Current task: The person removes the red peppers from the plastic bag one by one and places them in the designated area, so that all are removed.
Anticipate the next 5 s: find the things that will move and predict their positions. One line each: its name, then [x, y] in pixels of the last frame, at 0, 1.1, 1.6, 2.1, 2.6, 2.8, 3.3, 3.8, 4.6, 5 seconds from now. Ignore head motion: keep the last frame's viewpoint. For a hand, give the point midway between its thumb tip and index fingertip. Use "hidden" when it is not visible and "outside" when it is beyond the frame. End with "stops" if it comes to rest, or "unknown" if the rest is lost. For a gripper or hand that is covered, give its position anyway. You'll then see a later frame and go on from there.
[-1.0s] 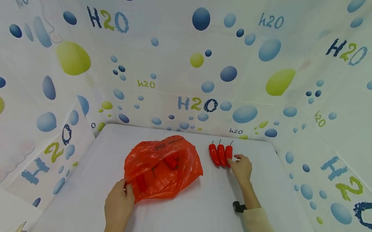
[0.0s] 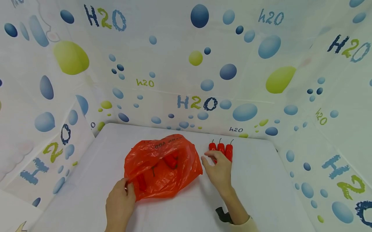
red chili pepper: [141, 182] [141, 182] [141, 182] [141, 182] [141, 182] [141, 182] hidden hidden [147, 175] [152, 174]
right hand: [199, 155] [171, 162] [155, 169] [148, 173] [139, 175] [136, 173] unknown

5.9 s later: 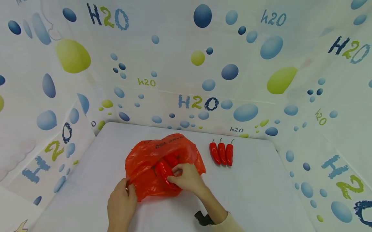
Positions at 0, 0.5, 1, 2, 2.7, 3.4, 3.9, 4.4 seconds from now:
red chili pepper: [166, 175] [174, 176] [185, 173] [206, 164] [219, 160] [228, 157] [234, 155] [236, 155]
right hand: [165, 175] [171, 175] [182, 172] [203, 164] [217, 160] [226, 157] [232, 155] [233, 156]

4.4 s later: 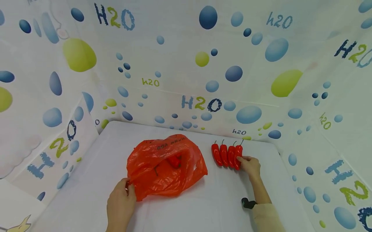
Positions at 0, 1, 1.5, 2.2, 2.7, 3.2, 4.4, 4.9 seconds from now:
left hand: [126, 182] [125, 183] [125, 183] [126, 183] [127, 182] [128, 182] [134, 182] [136, 182]
right hand: [235, 158] [238, 158] [237, 159] [237, 153] [227, 146] [210, 148] [170, 163] [166, 163]

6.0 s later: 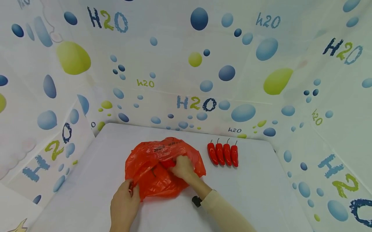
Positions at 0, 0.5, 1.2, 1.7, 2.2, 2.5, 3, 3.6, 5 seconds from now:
plump red chili pepper: [169, 163] [169, 163] [171, 159] [174, 163] [177, 164] [178, 165] [179, 166] [182, 165] [201, 161]
right hand: [166, 166] [162, 164] [162, 158] [167, 161] [172, 164] [173, 166] [175, 167] [179, 168] [200, 166]

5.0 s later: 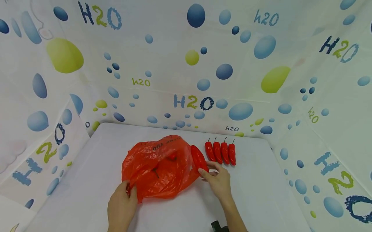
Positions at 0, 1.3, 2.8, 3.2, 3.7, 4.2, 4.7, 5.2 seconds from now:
plump red chili pepper: [199, 160] [215, 163] [231, 172] [234, 173] [236, 175] stops
right hand: [197, 165] [214, 170] [228, 178] [231, 179] [234, 181] stops

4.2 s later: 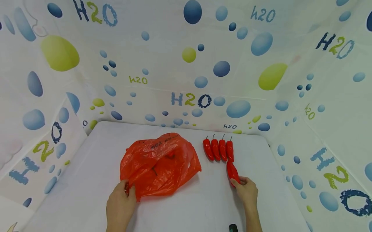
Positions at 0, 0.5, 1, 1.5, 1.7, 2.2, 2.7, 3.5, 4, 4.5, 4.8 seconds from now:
right hand: [232, 179] [231, 179] [233, 176] [228, 168] [223, 165] [208, 159] [189, 160] [168, 161] [164, 161] [161, 159] [160, 159]

